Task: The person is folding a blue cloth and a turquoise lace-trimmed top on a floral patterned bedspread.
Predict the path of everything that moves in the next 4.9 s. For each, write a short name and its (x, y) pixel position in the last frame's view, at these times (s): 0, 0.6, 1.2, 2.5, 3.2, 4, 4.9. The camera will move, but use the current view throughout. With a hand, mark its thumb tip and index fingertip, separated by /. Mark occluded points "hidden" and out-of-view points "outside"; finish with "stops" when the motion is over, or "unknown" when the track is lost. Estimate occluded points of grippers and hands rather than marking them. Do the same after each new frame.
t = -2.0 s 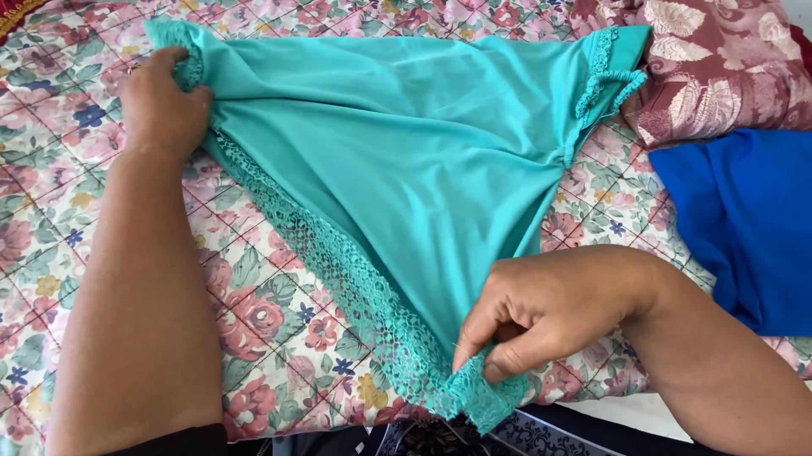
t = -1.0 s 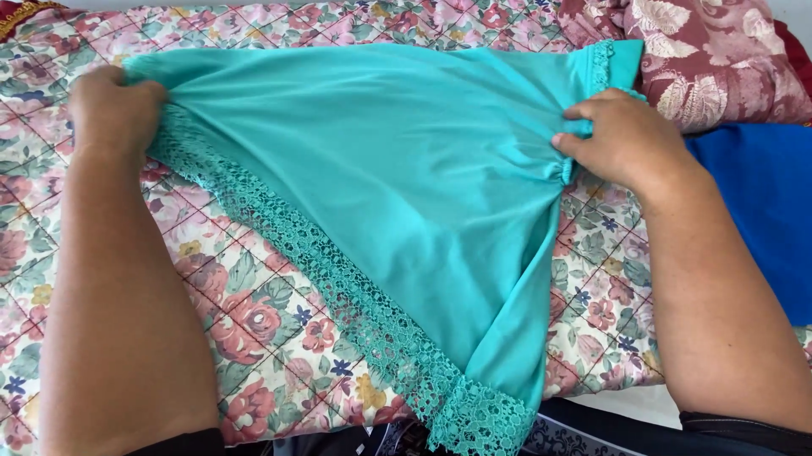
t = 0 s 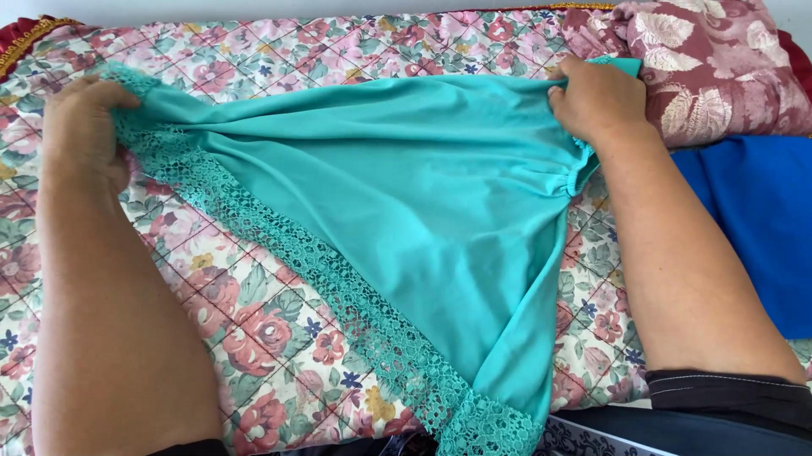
turquoise lace-trimmed top: (393, 205) (385, 177) (390, 158) (382, 183) (385, 188) stops
left hand: (134, 103)/(110, 107) (159, 95)/(113, 77) (182, 136)/(172, 77) (162, 118)/(148, 103) (159, 100)/(163, 93) (176, 122)/(165, 96) (183, 124)/(165, 93)
right hand: (552, 89)/(554, 77) (469, 167)/(460, 116) (482, 217)/(469, 191) (477, 340)/(445, 332) (455, 370)/(404, 358) (472, 280)/(447, 287) (413, 405)/(403, 386)

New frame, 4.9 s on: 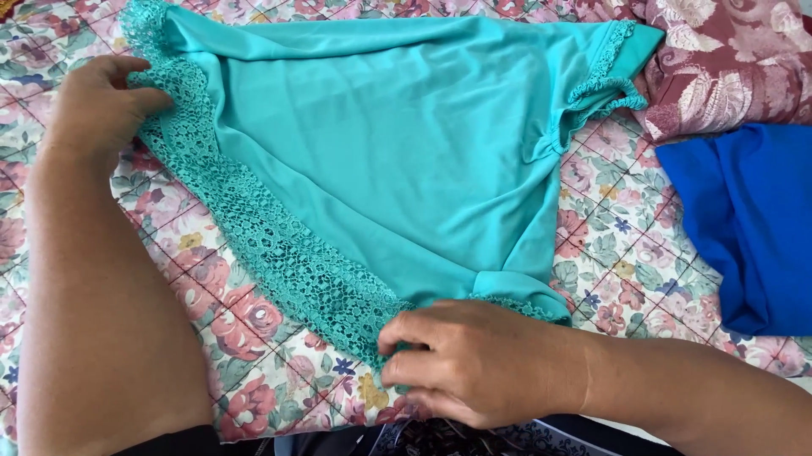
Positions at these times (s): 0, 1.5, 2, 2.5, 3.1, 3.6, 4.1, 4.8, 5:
turquoise lace-trimmed top: (374, 175) (371, 177) (363, 176) (355, 180) (357, 184) (371, 192) (363, 193) (358, 181) (349, 171)
left hand: (167, 99)/(148, 65) (141, 151)/(141, 95) (126, 133)/(140, 86) (134, 73)/(121, 54) (135, 97)/(109, 56) (204, 68)/(177, 57) (175, 55)/(144, 39) (236, 104)/(197, 50) (192, 129)/(166, 53)
right hand: (402, 400)/(392, 381) (378, 382)/(390, 334) (367, 401)/(353, 393) (398, 407)/(350, 402) (593, 130)/(575, 66) (619, 110)/(600, 88) (611, 69)/(645, 19) (503, 208)/(475, 182) (487, 391)/(425, 330)

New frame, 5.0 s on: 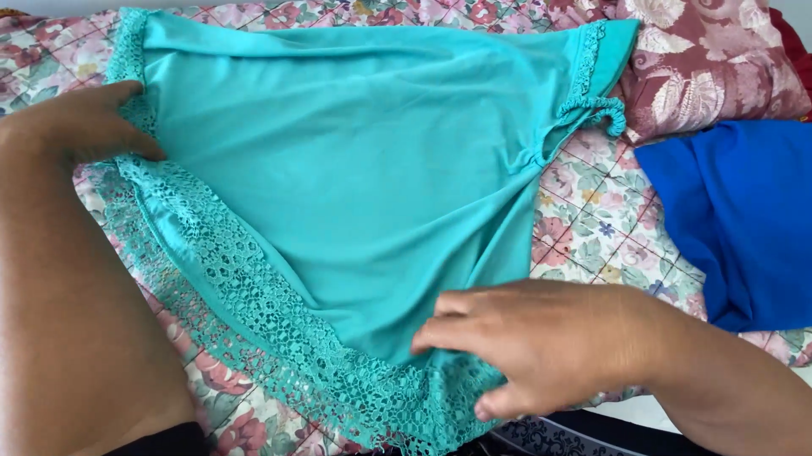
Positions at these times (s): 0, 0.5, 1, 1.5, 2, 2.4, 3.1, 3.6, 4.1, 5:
turquoise lace-trimmed top: (330, 193) (332, 199) (340, 174) (345, 167) (359, 183) (344, 130) (368, 188) (360, 123) (357, 154) (355, 148)
left hand: (165, 157)/(133, 79) (195, 119)/(201, 105) (229, 136)/(238, 147) (263, 170)/(263, 165) (401, 158)/(392, 122) (428, 202)/(409, 186) (418, 92)/(432, 55) (399, 203)/(385, 169) (340, 245)/(335, 207) (265, 214)/(257, 163)
right hand: (483, 414)/(417, 353) (504, 415)/(434, 353) (501, 115)/(485, 85) (505, 189)/(486, 157) (484, 124)/(478, 118) (481, 147)/(476, 133) (487, 139)/(459, 118) (472, 124)/(476, 94) (469, 116)/(474, 91) (486, 193)/(495, 120)

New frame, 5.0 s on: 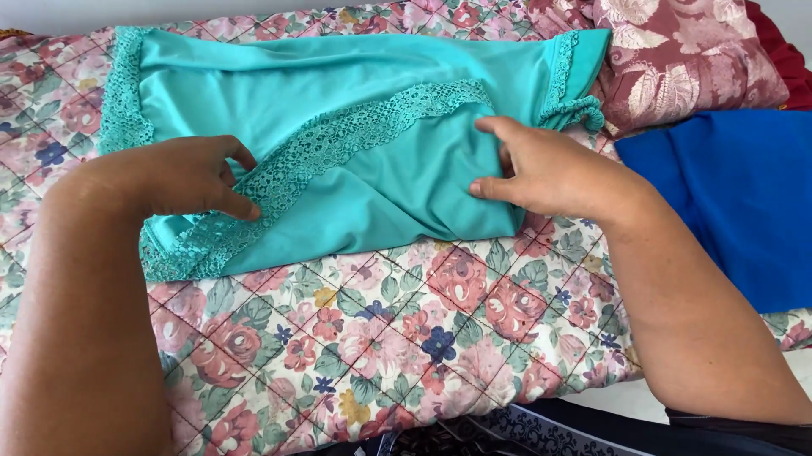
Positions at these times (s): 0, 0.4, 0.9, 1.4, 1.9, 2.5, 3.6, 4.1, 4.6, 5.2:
turquoise lace-trimmed top: (343, 149) (343, 154) (343, 156) (341, 164) (333, 184) (342, 192) (335, 180) (344, 183) (339, 184) (337, 183)
left hand: (257, 215)/(250, 167) (231, 217)/(228, 188) (209, 167)/(183, 183) (134, 178)/(109, 151) (116, 196)/(97, 167) (124, 90)/(95, 79) (132, 107)/(107, 74) (118, 86)/(101, 73) (108, 99)/(104, 80) (217, 84)/(218, 81)
right hand: (469, 189)/(477, 119) (512, 205)/(477, 165) (488, 253)/(472, 178) (449, 260)/(440, 259) (453, 297)/(432, 292) (550, 70)/(546, 47) (565, 58)/(565, 32) (514, 80)/(511, 58) (526, 77)/(525, 39) (455, 308)/(451, 280)

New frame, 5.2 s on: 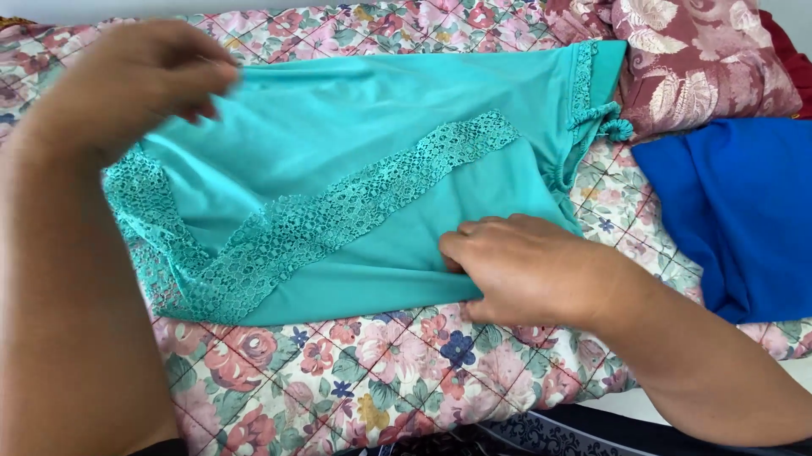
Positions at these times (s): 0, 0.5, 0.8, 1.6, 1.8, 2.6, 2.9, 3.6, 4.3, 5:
turquoise lace-trimmed top: (353, 184) (347, 147) (351, 144) (369, 118) (365, 114) (344, 115) (348, 121) (350, 128) (356, 125) (352, 120)
left hand: (233, 80)/(234, 77) (363, 245)/(361, 236) (336, 222)/(342, 203) (181, 76)/(178, 51) (170, 66)/(141, 54) (96, 45)/(117, 105) (133, 144)/(125, 132) (183, 110)/(163, 99) (329, 98)/(299, 51) (224, 87)/(171, 66)
right hand: (471, 312)/(466, 284) (462, 228)/(463, 216) (520, 230)/(510, 226) (527, 66)/(531, 50) (536, 75)/(549, 32) (464, 184)/(435, 121) (496, 160)/(449, 121) (464, 130)/(456, 99) (452, 139)/(456, 95) (580, 91)/(605, 128)

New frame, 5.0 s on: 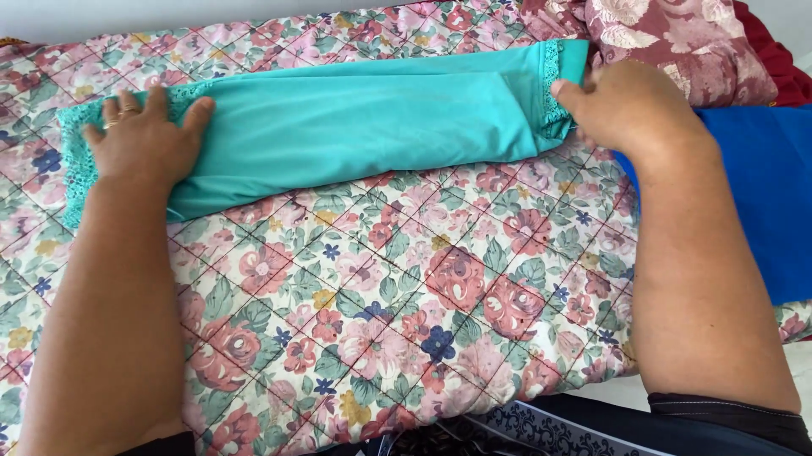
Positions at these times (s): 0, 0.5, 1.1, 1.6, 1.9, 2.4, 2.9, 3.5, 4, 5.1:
turquoise lace-trimmed top: (332, 124) (327, 128) (386, 142) (353, 143) (358, 142) (367, 136) (452, 120) (366, 115) (356, 136) (398, 228)
left hand: (208, 97)/(157, 79) (93, 85)/(64, 108) (209, 61)/(212, 65) (325, 101)/(321, 76) (352, 130)/(342, 95) (358, 140)/(349, 104) (371, 115)/(375, 96) (309, 114)/(310, 99) (277, 126)/(262, 98) (313, 83)/(299, 121)
right hand: (552, 88)/(580, 122) (516, 117)/(575, 19) (529, 71)/outside (419, 136)/(414, 76) (437, 144)/(449, 97) (491, 152)/(513, 70) (559, 29)/outside (372, 227)/(342, 134) (458, 197)/(424, 130) (439, 213)/(442, 202)

